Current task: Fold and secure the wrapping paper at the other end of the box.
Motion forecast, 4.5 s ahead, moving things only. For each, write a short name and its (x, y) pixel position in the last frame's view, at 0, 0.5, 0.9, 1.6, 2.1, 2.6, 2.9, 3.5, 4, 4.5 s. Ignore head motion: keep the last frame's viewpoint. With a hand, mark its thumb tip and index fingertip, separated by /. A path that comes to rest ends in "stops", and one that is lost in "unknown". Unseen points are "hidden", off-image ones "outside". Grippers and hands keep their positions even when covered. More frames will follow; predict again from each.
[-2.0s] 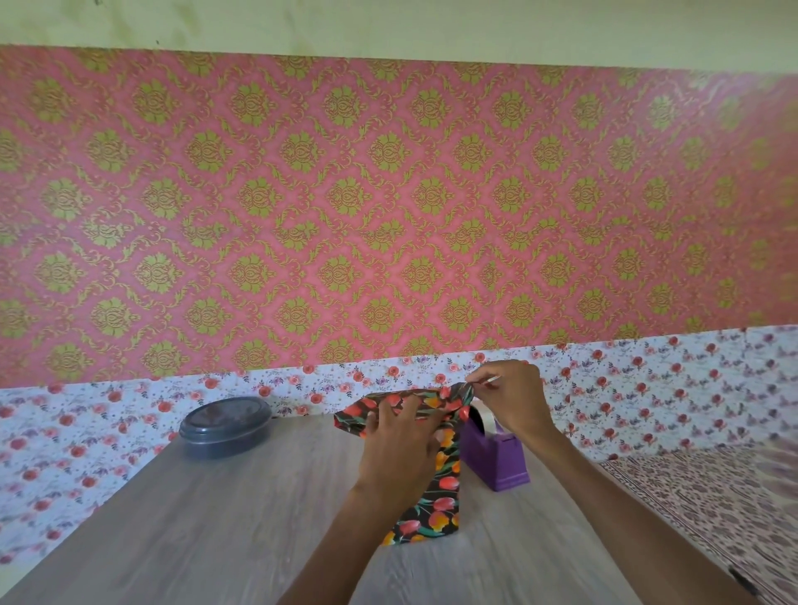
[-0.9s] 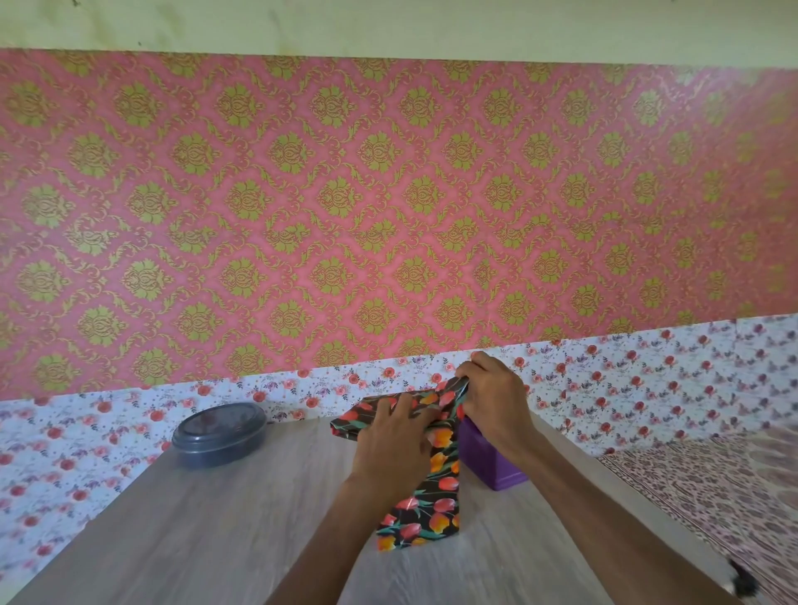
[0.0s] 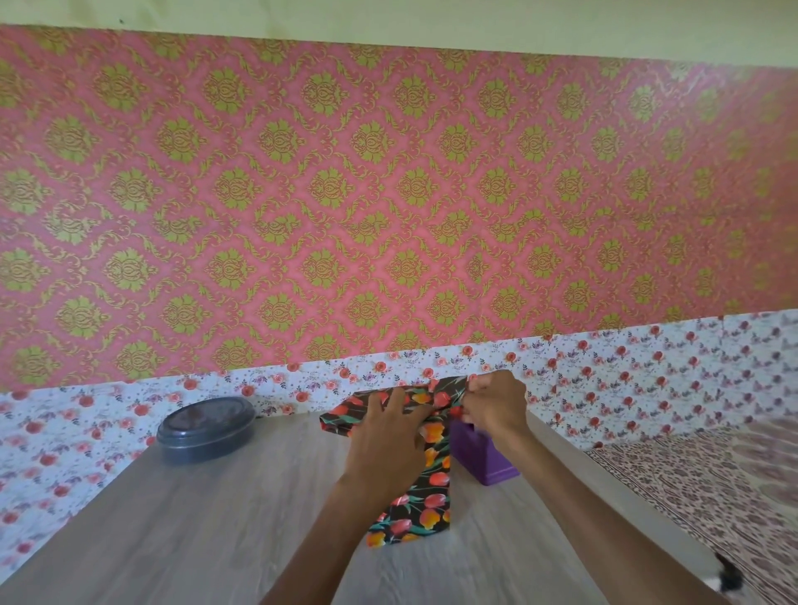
box wrapped in black tulip-print paper: (413, 464) (412, 464) (412, 465) (412, 465) (411, 464) (411, 462) (411, 462) (409, 462) (400, 393) (409, 434)
left hand: (420, 428)/(429, 397) (420, 426)/(429, 397) (421, 428)/(429, 399) (423, 430)/(430, 402) (421, 429)/(428, 399) (418, 417)/(423, 394) (418, 423)/(423, 401) (378, 398)/(376, 384) (384, 402)/(358, 380) (397, 454)/(356, 400)
right hand: (474, 406)/(468, 407) (465, 394)/(467, 399) (457, 404)/(460, 410) (458, 397)/(455, 396) (458, 389)/(462, 394) (463, 391)/(466, 393) (448, 384)/(456, 392) (429, 398)/(445, 386) (428, 375)/(447, 359) (425, 449)/(447, 403)

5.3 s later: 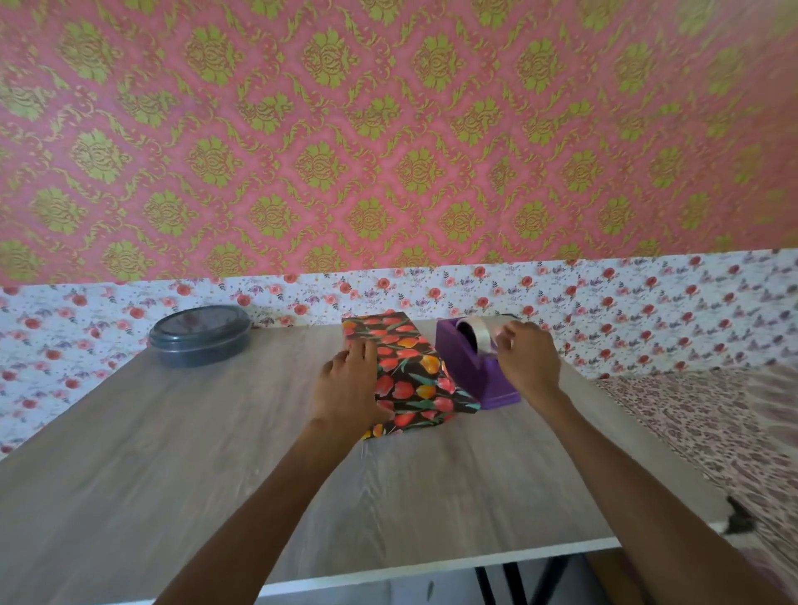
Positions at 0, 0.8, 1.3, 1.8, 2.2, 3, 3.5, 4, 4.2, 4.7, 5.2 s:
box wrapped in black tulip-print paper: (399, 373) (397, 371) (398, 372) (397, 374) (393, 375) (393, 372) (393, 372) (380, 369) (352, 377) (341, 403) (338, 393)
purple tape dispenser: (474, 362) (488, 384) stops
left hand: (397, 413)/(371, 349) (391, 411)/(371, 344) (394, 413)/(370, 340) (396, 415)/(372, 341) (393, 415)/(370, 341) (390, 411)/(371, 342) (389, 409)/(371, 340) (383, 406)/(345, 345) (360, 394)/(308, 353) (332, 356)/(332, 346) (333, 398)/(338, 390)
right hand: (500, 332)/(504, 349) (500, 382)/(507, 378) (504, 393)/(514, 391) (525, 403)/(527, 407) (434, 426)/(431, 421) (406, 407)/(426, 408) (401, 405)/(430, 407) (410, 405)/(452, 393) (386, 376)/(402, 377) (346, 361)/(363, 356) (366, 383)/(358, 387)

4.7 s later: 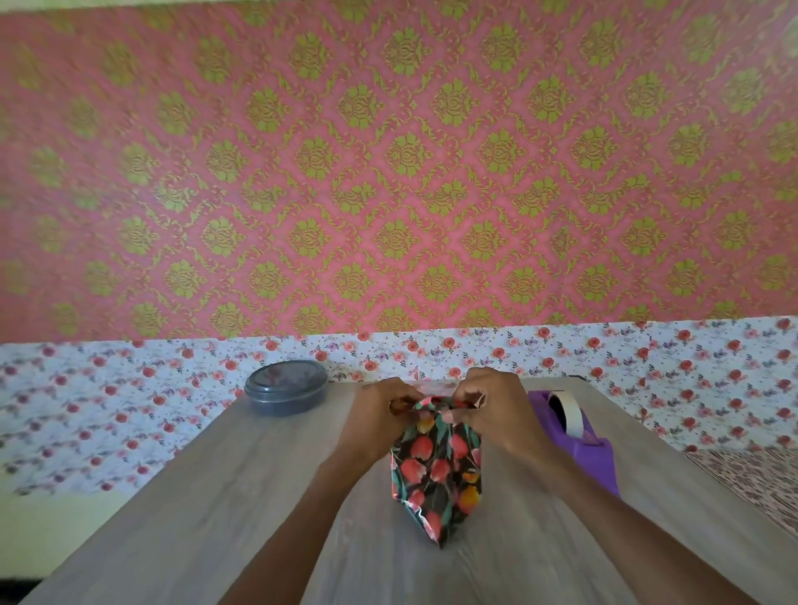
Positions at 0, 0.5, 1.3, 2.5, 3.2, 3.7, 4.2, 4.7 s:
box wrapped in black tulip-print paper: (435, 458) (432, 448) (433, 447) (445, 441) (479, 433) stops
left hand: (426, 413)/(426, 403) (430, 453)/(431, 445) (428, 458)/(426, 440) (446, 466)/(434, 418) (482, 456)/(472, 400) stops
right hand: (438, 417)/(456, 414) (458, 440)/(449, 444) (460, 449)/(450, 447) (454, 464)/(482, 409) (588, 435)/(593, 440) (583, 429)/(586, 425) (608, 453)/(609, 449) (596, 454)/(607, 455)

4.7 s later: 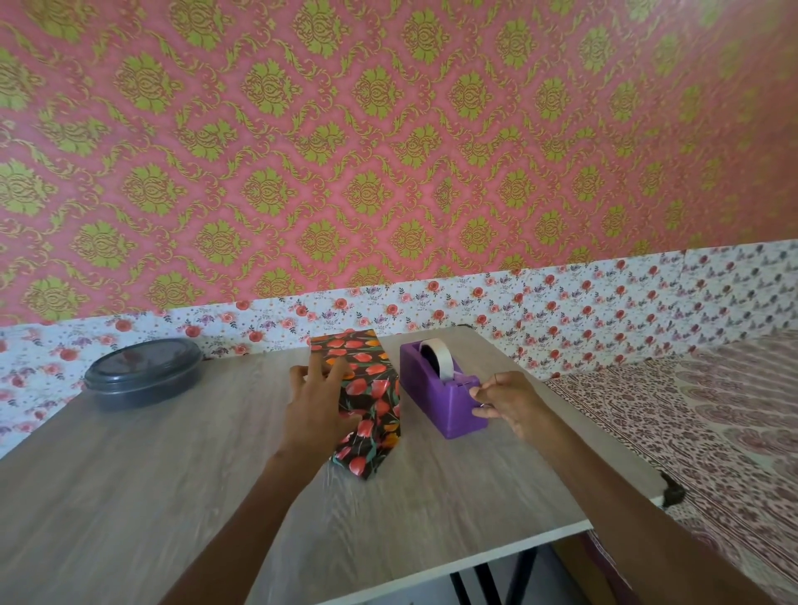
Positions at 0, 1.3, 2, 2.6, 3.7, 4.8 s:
box wrapped in black tulip-print paper: (359, 393) (345, 394) (348, 390) (348, 392) (348, 387) (337, 398)
left hand: (363, 415)/(344, 363) (357, 415)/(335, 370) (356, 415)/(331, 368) (354, 421)/(334, 371) (360, 400)/(333, 370) (325, 409)/(313, 375)
right hand: (469, 395)/(478, 395) (367, 428)/(331, 368) (365, 413)/(367, 384) (361, 408)/(369, 384) (378, 405)/(385, 360) (364, 441)/(384, 397)

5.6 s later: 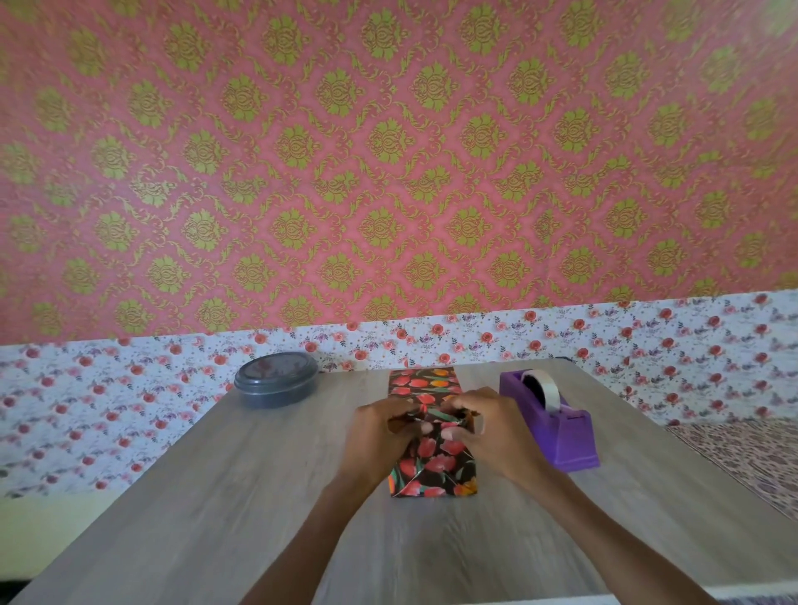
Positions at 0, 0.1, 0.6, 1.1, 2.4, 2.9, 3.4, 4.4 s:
box wrapped in black tulip-print paper: (429, 434) (429, 434) (431, 436) (430, 437) (428, 434) (428, 434) (429, 431) (451, 422)
left hand: (423, 423)/(422, 413) (430, 422)/(424, 408) (433, 404)/(418, 401) (435, 390)/(416, 378) (426, 439)/(421, 433) (410, 441)/(418, 431) (430, 440)/(420, 416) (462, 446)/(446, 402)
right hand: (442, 433)/(444, 408) (442, 431)/(445, 411) (435, 426)/(450, 424) (437, 430)/(468, 429) (456, 442)/(447, 429) (454, 445)/(441, 435) (466, 438)/(444, 438) (461, 448)/(483, 387)

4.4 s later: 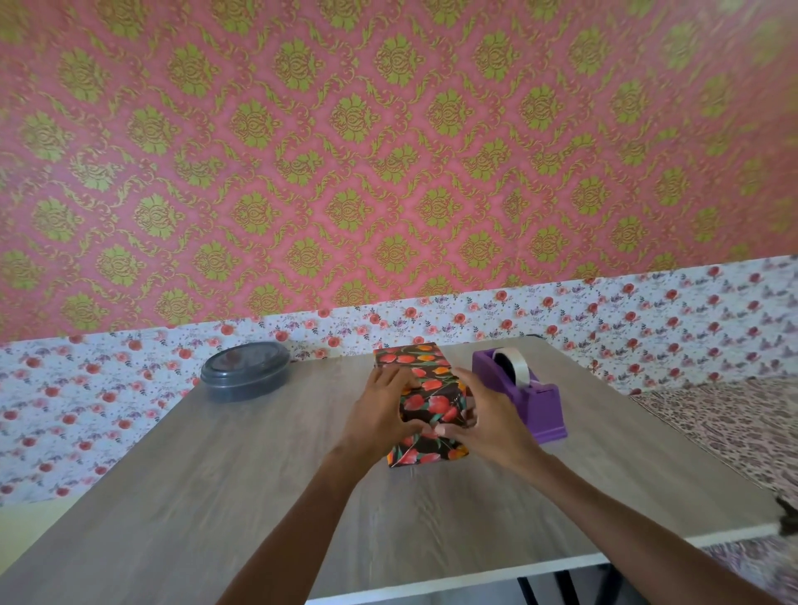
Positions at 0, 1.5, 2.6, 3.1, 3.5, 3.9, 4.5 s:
box wrapped in black tulip-print paper: (423, 403) (459, 395) (456, 395) (450, 394) stops
left hand: (434, 426)/(417, 384) (476, 417)/(455, 374) (475, 418)/(456, 374) (467, 418)/(451, 377) (465, 419)/(451, 378) stops
right hand: (433, 428)/(454, 367) (548, 390)/(547, 393) (510, 421)/(487, 408) (461, 421)/(477, 347) (466, 414)/(483, 344) (462, 411)/(482, 344) (469, 405)/(493, 377)

